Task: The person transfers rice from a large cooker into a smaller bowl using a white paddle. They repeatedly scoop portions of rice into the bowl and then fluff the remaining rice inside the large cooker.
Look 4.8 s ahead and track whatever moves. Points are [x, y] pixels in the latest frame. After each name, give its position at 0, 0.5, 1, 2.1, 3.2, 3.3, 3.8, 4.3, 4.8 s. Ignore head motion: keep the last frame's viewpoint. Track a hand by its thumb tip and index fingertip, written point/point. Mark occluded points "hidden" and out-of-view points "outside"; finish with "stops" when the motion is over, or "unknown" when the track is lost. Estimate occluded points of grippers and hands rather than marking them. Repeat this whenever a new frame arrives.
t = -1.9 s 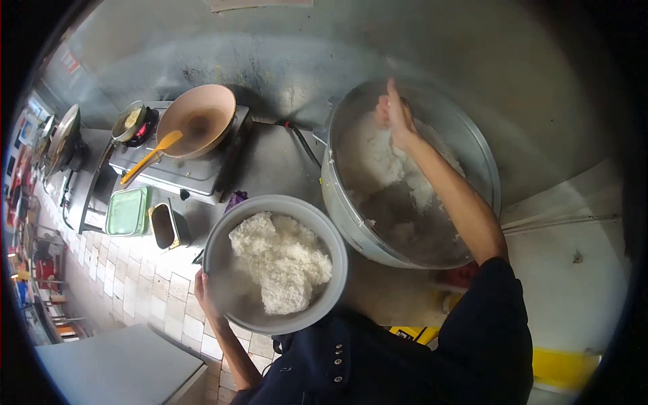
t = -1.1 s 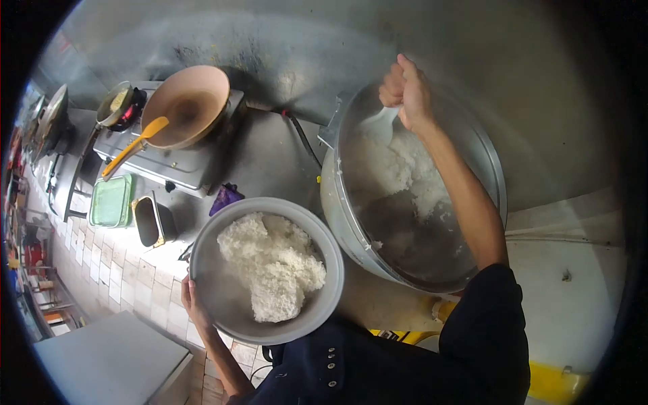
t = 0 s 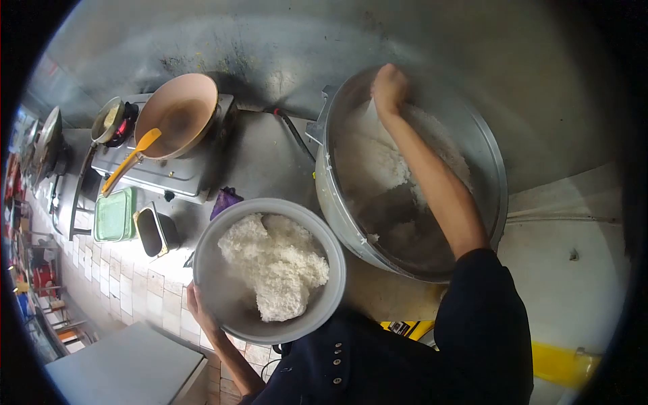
white slotted rice paddle: hidden hidden hidden [450, 198] [441, 210] [439, 210] [420, 204] [440, 202] [408, 196]
large clump of cooked rice: [373, 164] [365, 171] [379, 167] [407, 202] [385, 210] [384, 208] [369, 192] [377, 192] [367, 183]
right hand: [385, 66]/[381, 74] [393, 64]/[395, 56] [377, 133]/[383, 130] [456, 198]/[467, 197] [448, 210]/[458, 216] [442, 213]/[452, 218] [418, 206]/[417, 212] [441, 204]/[449, 212] [407, 199]/[407, 205]

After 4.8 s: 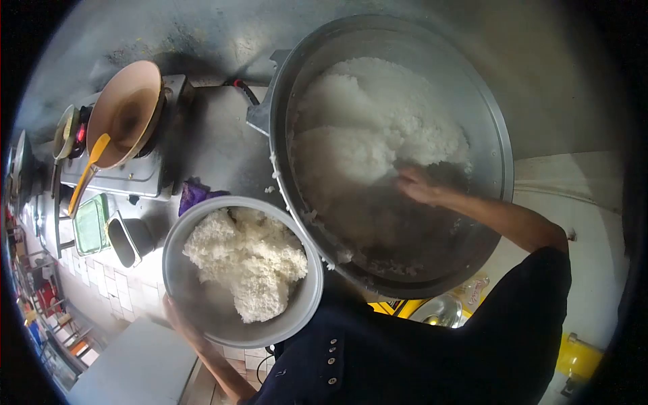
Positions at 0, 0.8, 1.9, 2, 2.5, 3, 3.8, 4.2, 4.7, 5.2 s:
white slotted rice paddle: [395, 176] hidden [390, 179] [398, 180] [404, 197] [405, 190] [406, 177] [395, 166] [399, 173] [428, 178]
large clump of cooked rice: [346, 156] [343, 155] [365, 142] [369, 137] [361, 149] [356, 140] [362, 123] [352, 121] [358, 121] [365, 102]
right hand: [393, 180]/[394, 185] [383, 189]/[385, 187] [392, 175]/[396, 188] [397, 174]/[404, 188] [402, 191]/[396, 197] [383, 174]/[382, 181] [410, 175]/[422, 194] [395, 166]/[408, 182] [406, 168]/[418, 188] [431, 169]/[439, 195]

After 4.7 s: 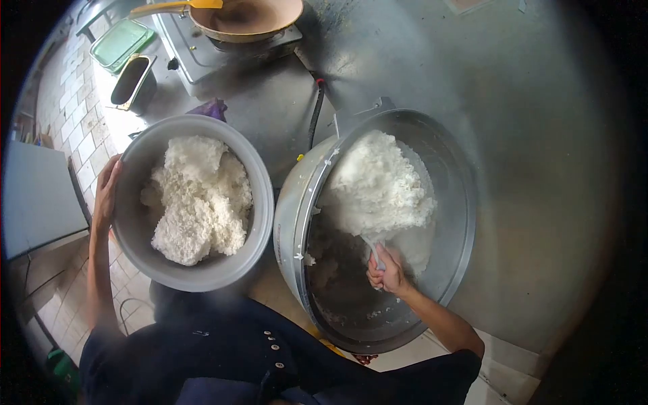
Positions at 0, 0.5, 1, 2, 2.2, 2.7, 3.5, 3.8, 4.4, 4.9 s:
white slotted rice paddle: [372, 244] [393, 262] [326, 310] [134, 305] [154, 272] hidden hidden [179, 246] [109, 295] [160, 240]
grey metal rice bowl: [192, 202] [191, 203] [189, 203] [180, 206] [177, 205] [184, 206] [197, 204] [193, 179] [184, 184] [177, 182]
large clump of cooked rice: [379, 187] [401, 181] [319, 188] [107, 237] [126, 231] [127, 242] hidden hidden hidden hidden
left hand: [117, 166]/[121, 157] [118, 163]/[125, 158] [117, 161]/[131, 154] [135, 132]/[147, 138] [143, 129]/[158, 133] [146, 129]/[163, 127] [133, 146]/[144, 144] [141, 125]/[150, 124] [166, 144]/[177, 146] [141, 111]/[153, 107]
right hand: [380, 245]/[376, 265] [401, 257]/[391, 279] [333, 324]/[322, 351] [176, 393]/[155, 346] [199, 338]/[180, 315] [83, 221]/[97, 235] [55, 282]/[66, 282] [126, 198]/[129, 203] [45, 285]/[57, 278] [193, 218]/[176, 230]

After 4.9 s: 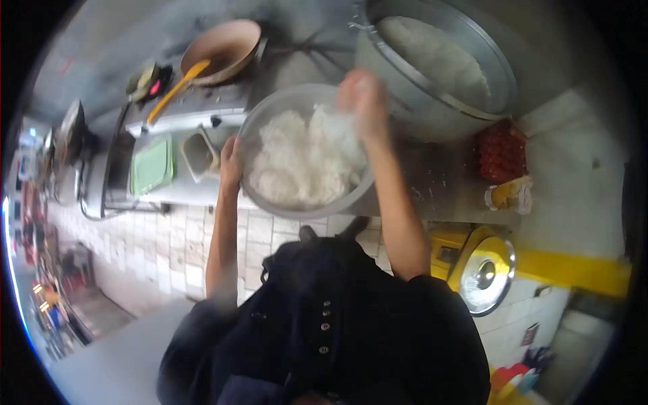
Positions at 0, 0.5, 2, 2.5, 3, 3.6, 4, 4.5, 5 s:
white slotted rice paddle: [346, 122] [266, 155] [320, 110] [305, 135] [458, 8] [470, 19] [489, 37] [465, 17] [453, 24]
left hand: [239, 134]/[242, 131] [238, 139]/[246, 136] [234, 139]/[243, 136] [234, 140]/[245, 139] [234, 141]/[238, 141] [238, 141]/[242, 147] [237, 142]/[239, 147] stops
right hand: [355, 76]/[351, 102] [267, 111]/[272, 141] [341, 58]/[337, 88] [323, 66]/[327, 102] unknown

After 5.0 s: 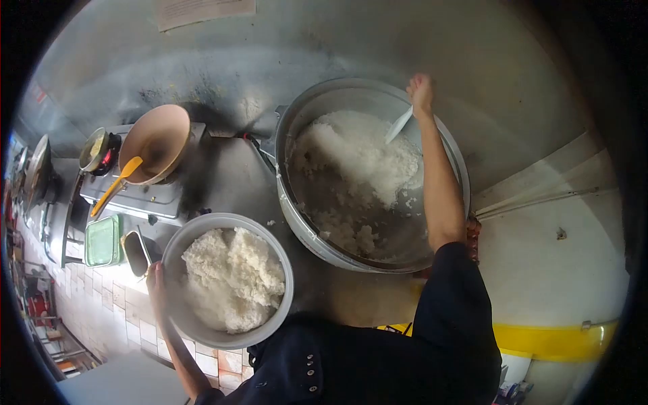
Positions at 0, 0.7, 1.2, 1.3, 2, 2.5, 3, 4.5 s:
white slotted rice paddle: [403, 120] [395, 131] hidden hidden hidden hidden [430, 100] [398, 124]
right hand: [419, 74]/[420, 86] [408, 93]/[397, 94] [389, 85]/[385, 87] [387, 85]/[386, 83] [359, 89]/[359, 70] [401, 83]/[394, 95] [413, 28]/[414, 41] [416, 85]/[413, 95]

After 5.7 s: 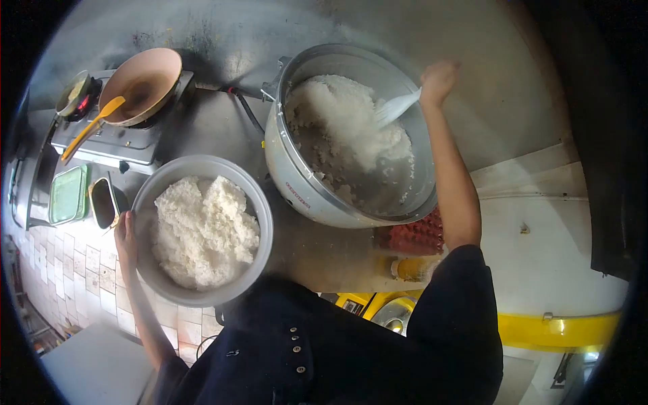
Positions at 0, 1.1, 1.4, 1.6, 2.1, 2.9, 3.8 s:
white slotted rice paddle: [402, 104] [419, 106] [423, 103] [430, 97] [416, 104] [401, 111] [426, 110]
right hand: [452, 65]/[435, 75] [450, 60]/[459, 62] [435, 83]/[440, 75] [440, 78]/[449, 74] [426, 92]/[433, 85] [397, 102]/[412, 103] [433, 108]/[441, 97]

